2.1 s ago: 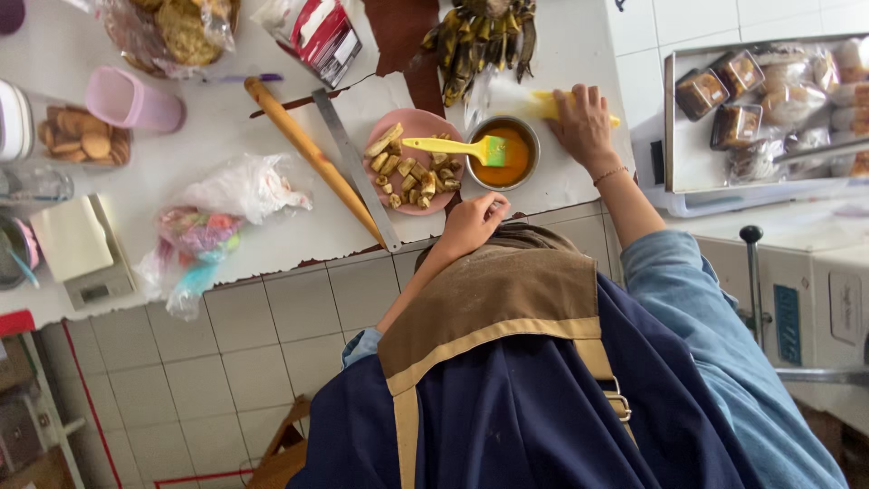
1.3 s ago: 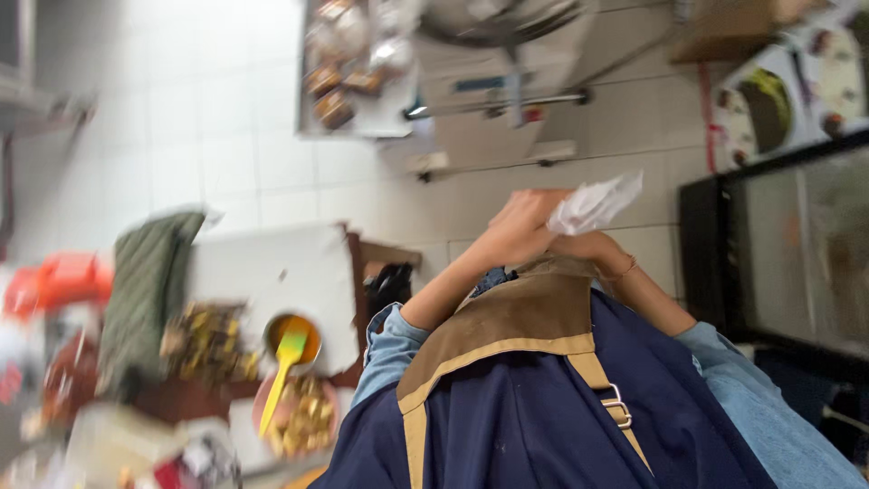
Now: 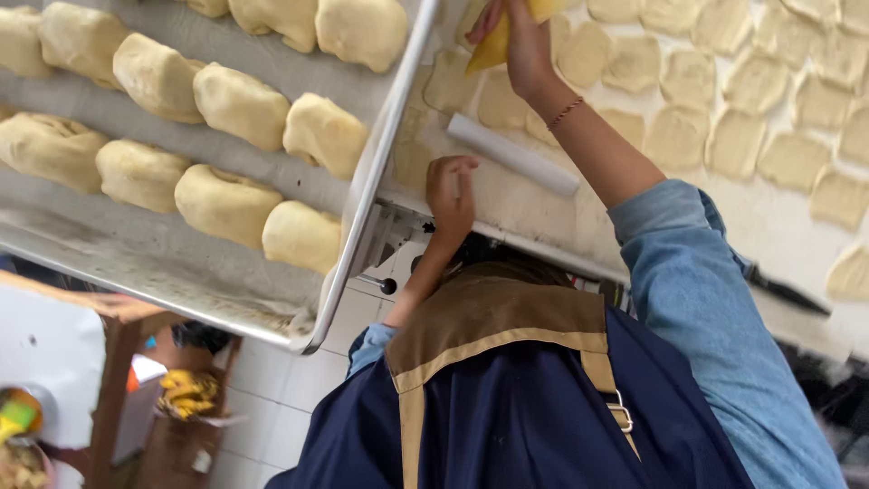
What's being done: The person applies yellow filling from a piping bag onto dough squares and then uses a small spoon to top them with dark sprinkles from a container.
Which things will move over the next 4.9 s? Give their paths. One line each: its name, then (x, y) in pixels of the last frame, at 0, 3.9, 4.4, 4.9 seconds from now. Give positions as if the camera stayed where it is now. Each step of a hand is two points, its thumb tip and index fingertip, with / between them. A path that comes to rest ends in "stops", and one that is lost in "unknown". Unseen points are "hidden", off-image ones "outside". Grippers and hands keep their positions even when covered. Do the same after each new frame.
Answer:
piping bag with yellow filling: (508, 30) hidden hidden outside
left hand: (466, 163)/(473, 159) (465, 143)/(476, 143) stops

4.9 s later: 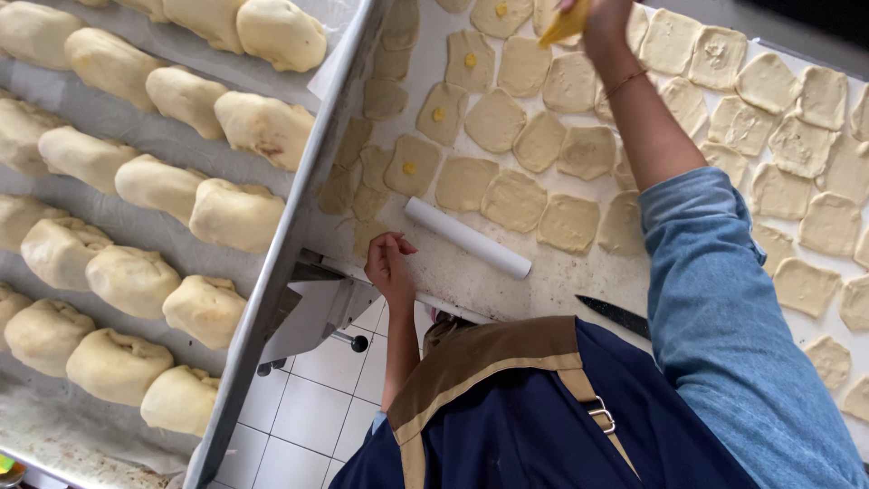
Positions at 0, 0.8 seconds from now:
piping bag with yellow filling: (570, 20) (532, 58)
right hand: outside (520, 36)/(511, 85)

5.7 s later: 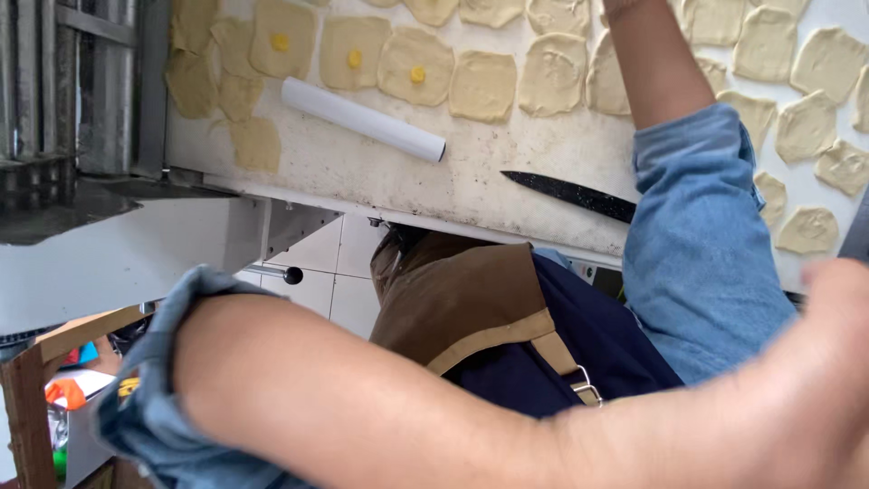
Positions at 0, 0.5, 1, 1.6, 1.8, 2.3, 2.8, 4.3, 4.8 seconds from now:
piping bag with yellow filling: hidden hidden hidden outside (517, 26) (591, 49) (619, 22) hidden hidden
left hand: (855, 363)/outside (378, 127)/(377, 108) (336, 150)/(331, 136) (321, 148)/(323, 139) (321, 150)/(323, 140) (327, 152)/(328, 142) (328, 141)/(330, 131) (338, 136)/(343, 131) (337, 135)/(343, 129)

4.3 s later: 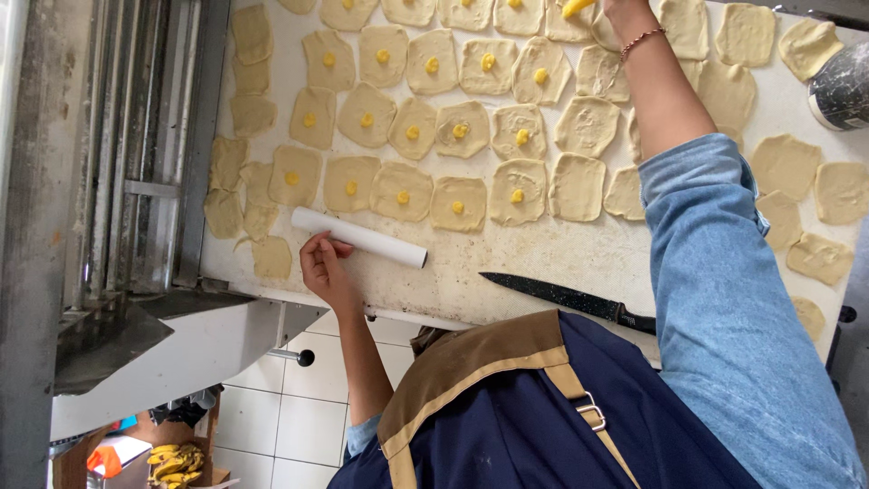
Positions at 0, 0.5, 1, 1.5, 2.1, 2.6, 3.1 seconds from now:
piping bag with yellow filling: hidden hidden hidden (644, 65) (643, 116) (644, 138) (698, 161)

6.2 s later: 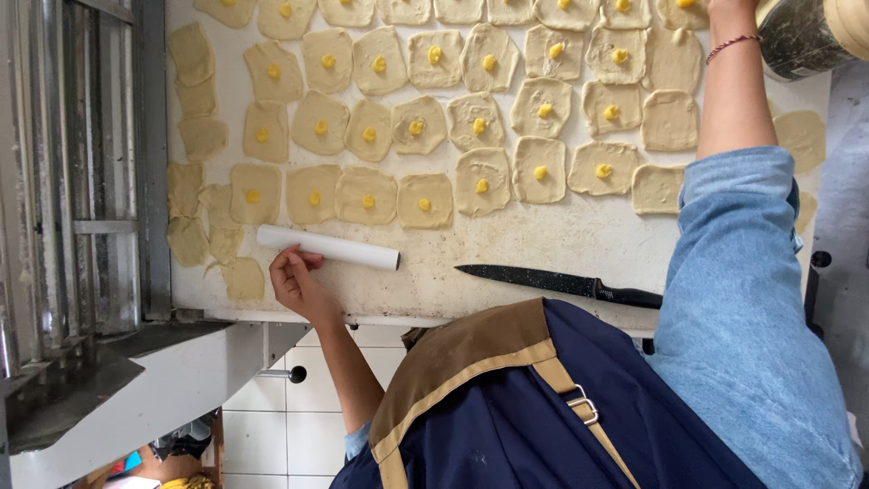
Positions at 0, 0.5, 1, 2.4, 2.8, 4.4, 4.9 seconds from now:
piping bag with yellow filling: hidden hidden (679, 72) (795, 223) (802, 241) hidden hidden
left hand: (289, 255)/(297, 247) (287, 252)/(294, 246) (283, 252)/(292, 247) (275, 246)/(282, 241) stops

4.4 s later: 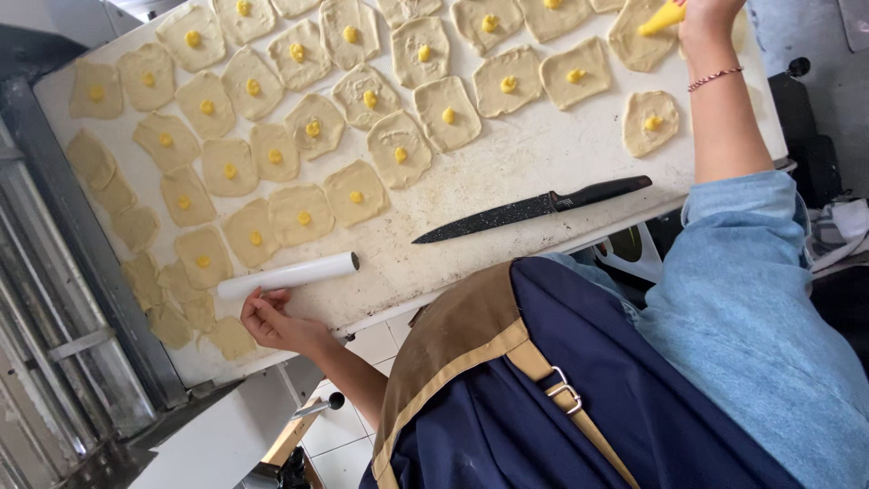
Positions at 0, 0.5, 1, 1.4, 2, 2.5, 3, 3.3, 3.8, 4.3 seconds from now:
piping bag with yellow filling: hidden hidden hidden hidden hidden hidden outside (273, 110) (327, 220) (461, 377)
left hand: (252, 303)/(258, 296) (252, 304)/(258, 297) (255, 306)/(261, 301) (255, 305)/(261, 299) (276, 316)/(281, 307) (276, 324)/(280, 316) (280, 261)/(278, 255) (359, 265)/(357, 256) (391, 382)/(380, 375) (469, 438)/(440, 430)

